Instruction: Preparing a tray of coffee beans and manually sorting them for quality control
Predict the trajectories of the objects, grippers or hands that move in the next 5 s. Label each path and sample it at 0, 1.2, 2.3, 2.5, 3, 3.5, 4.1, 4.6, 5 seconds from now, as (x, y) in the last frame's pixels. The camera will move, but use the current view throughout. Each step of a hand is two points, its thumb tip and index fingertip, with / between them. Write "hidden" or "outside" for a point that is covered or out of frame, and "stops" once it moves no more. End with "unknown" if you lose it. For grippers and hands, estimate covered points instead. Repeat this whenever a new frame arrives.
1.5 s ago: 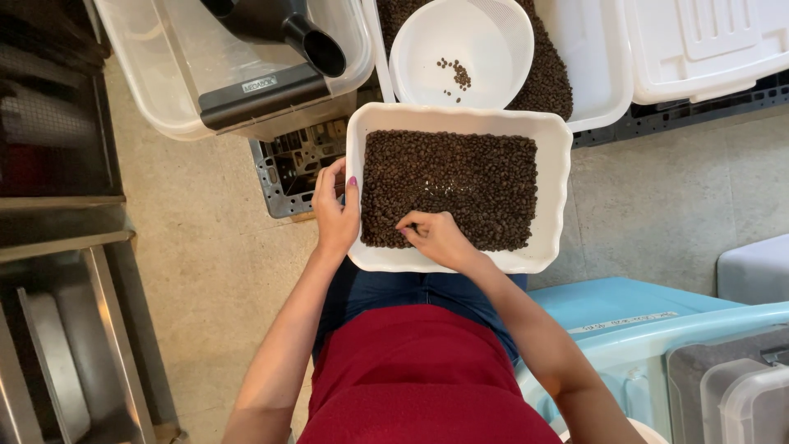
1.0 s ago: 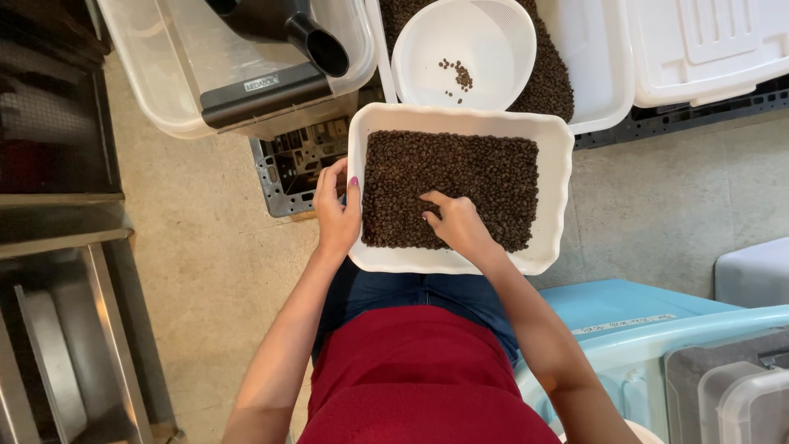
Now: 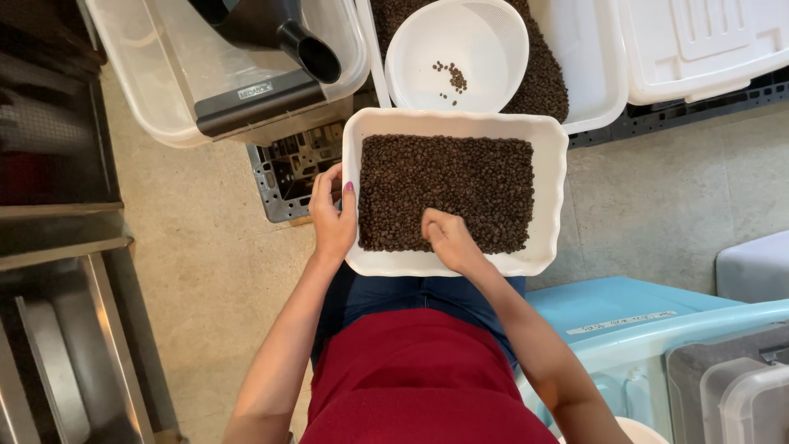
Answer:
right hand: (435, 226)/(423, 235) (473, 206)/(464, 211) (451, 212)/(449, 215) (465, 202)/(454, 212) (443, 200)/(431, 200) (428, 214)/(421, 209) (473, 186)/(472, 183) (440, 224)/(432, 221) (459, 210)/(452, 210)

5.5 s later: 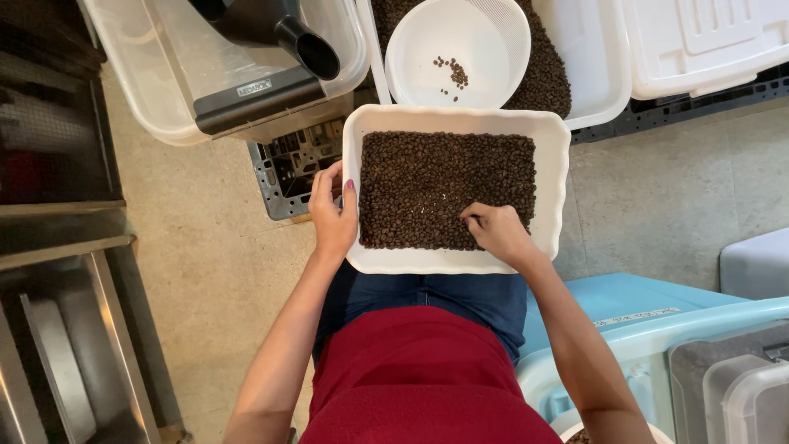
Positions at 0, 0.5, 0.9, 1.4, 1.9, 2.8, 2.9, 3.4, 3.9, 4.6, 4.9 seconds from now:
small handful of coffee beans: hidden hidden hidden hidden hidden (451, 211) (449, 210) (449, 205) (489, 69) hidden hidden
right hand: (477, 220)/(465, 220) (463, 221)/(459, 219) (489, 212)/(476, 218) (469, 233)/(459, 229) (459, 234)/(457, 231) (464, 187)/(427, 187) (462, 186)/(425, 185) (464, 178)/(428, 175) (504, 43)/(473, 47) (508, 143)/(508, 141) (451, 168)/(447, 166)

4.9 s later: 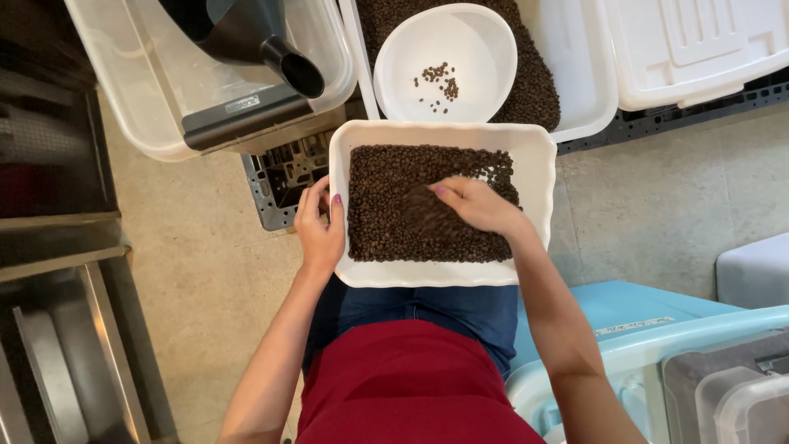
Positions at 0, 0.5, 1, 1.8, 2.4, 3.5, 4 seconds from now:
right hand: (439, 183)/(435, 179) (375, 183)/(368, 186) (458, 239)/(452, 235) (469, 233)/(456, 229) (450, 233)/(443, 231) (428, 231)/(423, 228) (445, 221)/(439, 218)

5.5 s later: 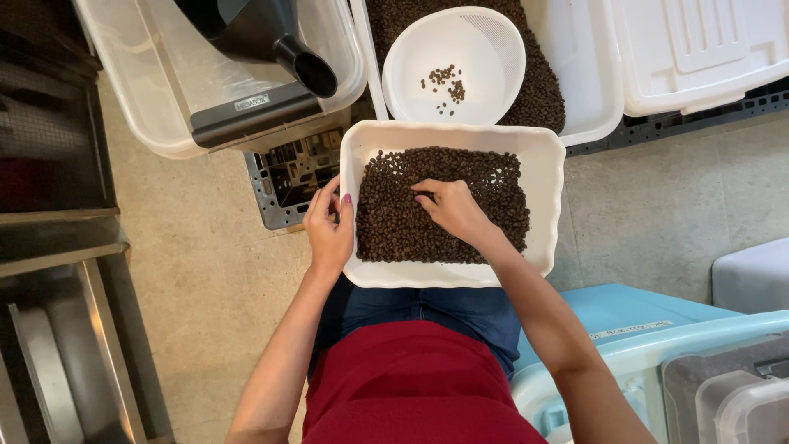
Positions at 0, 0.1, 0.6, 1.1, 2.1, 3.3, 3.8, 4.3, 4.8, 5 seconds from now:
right hand: (424, 198)/(414, 192) (423, 199)/(414, 193) (432, 189)/(421, 198) (400, 217)/(390, 213) (426, 227)/(415, 224) (440, 240)/(435, 229) (456, 179)/(455, 175) (451, 180)/(449, 174) (455, 180)/(450, 180) (465, 186)/(456, 187)

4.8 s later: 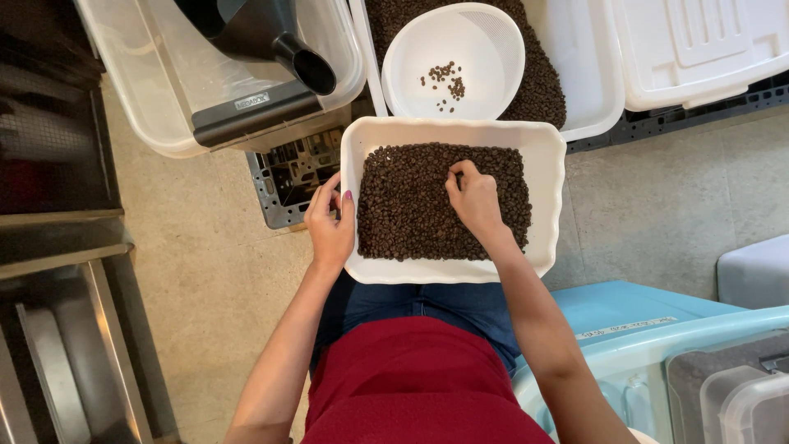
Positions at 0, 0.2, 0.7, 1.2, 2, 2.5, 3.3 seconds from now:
right hand: (457, 176)/(451, 176) (466, 181)/(457, 183) (429, 198)/(423, 194) (429, 198)/(418, 199) (436, 198)/(423, 205) (439, 175)/(429, 170) (410, 193)/(406, 192)

